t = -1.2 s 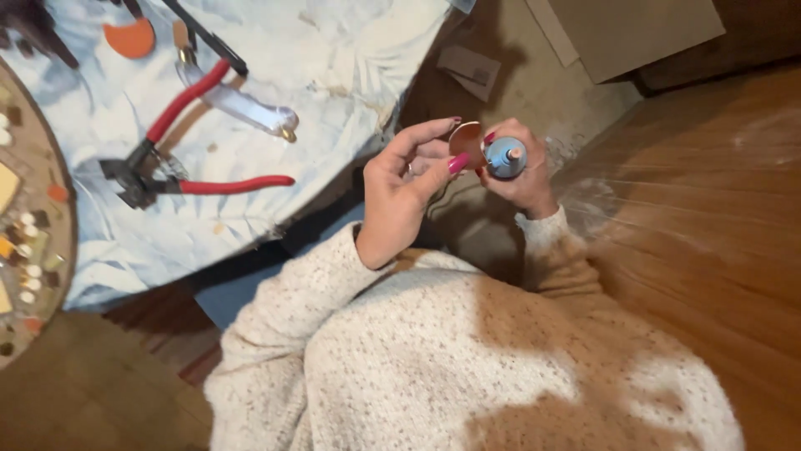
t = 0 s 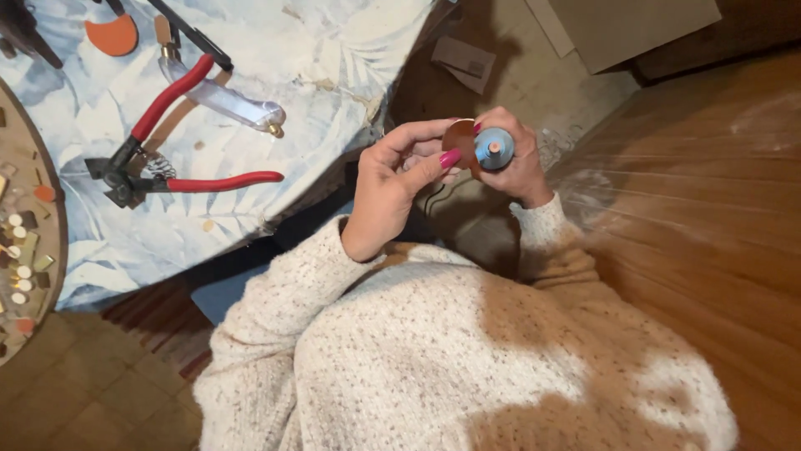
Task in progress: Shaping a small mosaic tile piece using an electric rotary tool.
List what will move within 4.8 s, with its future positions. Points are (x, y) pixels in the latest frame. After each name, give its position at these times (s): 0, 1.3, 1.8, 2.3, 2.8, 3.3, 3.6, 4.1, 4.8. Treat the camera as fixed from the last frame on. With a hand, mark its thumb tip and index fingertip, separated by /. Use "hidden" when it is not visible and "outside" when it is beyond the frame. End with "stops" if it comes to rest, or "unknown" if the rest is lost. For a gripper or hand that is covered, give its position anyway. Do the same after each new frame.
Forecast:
small brown tile piece: (459, 140) (434, 124) (438, 134) (466, 183) (431, 197) (404, 193) (397, 188) (380, 172) (363, 172)
blue electric rotary tool: (494, 149) (507, 125) (514, 98) (518, 98) (537, 90) (496, 41) (464, 36) (449, 25) (425, 24)
left hand: (454, 154)/(450, 126) (426, 142)/(408, 132) (429, 158)/(409, 144) (455, 201)/(441, 187) (417, 215)/(404, 195) (395, 212)/(375, 196) (387, 208)/(369, 191) (376, 191)/(363, 160) (363, 191)/(346, 158)
right hand: (465, 160)/(476, 132) (476, 143)/(498, 113) (497, 117)/(504, 75) (529, 158)/(519, 54) (525, 146)/(520, 59) (521, 105)/(474, 46) (482, 86)/(466, 9) (508, 89)/(444, 11) (495, 94)/(434, 18)

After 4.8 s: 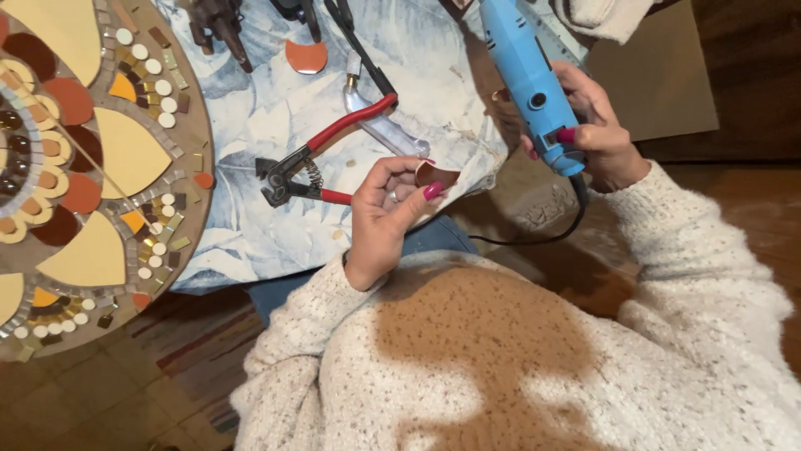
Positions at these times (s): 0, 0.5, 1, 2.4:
small brown tile piece: (437, 177) (417, 167) (411, 172) (375, 175)
blue electric rotary tool: (526, 73) (503, 40) stops
left hand: (432, 193)/(424, 161) (415, 189)/(398, 161) (412, 187)/(395, 170) (351, 167)/(366, 171)
right hand: (575, 143)/(527, 70) (535, 72)/(524, 13) (403, 183)/(416, 141) (383, 156)/(381, 159)

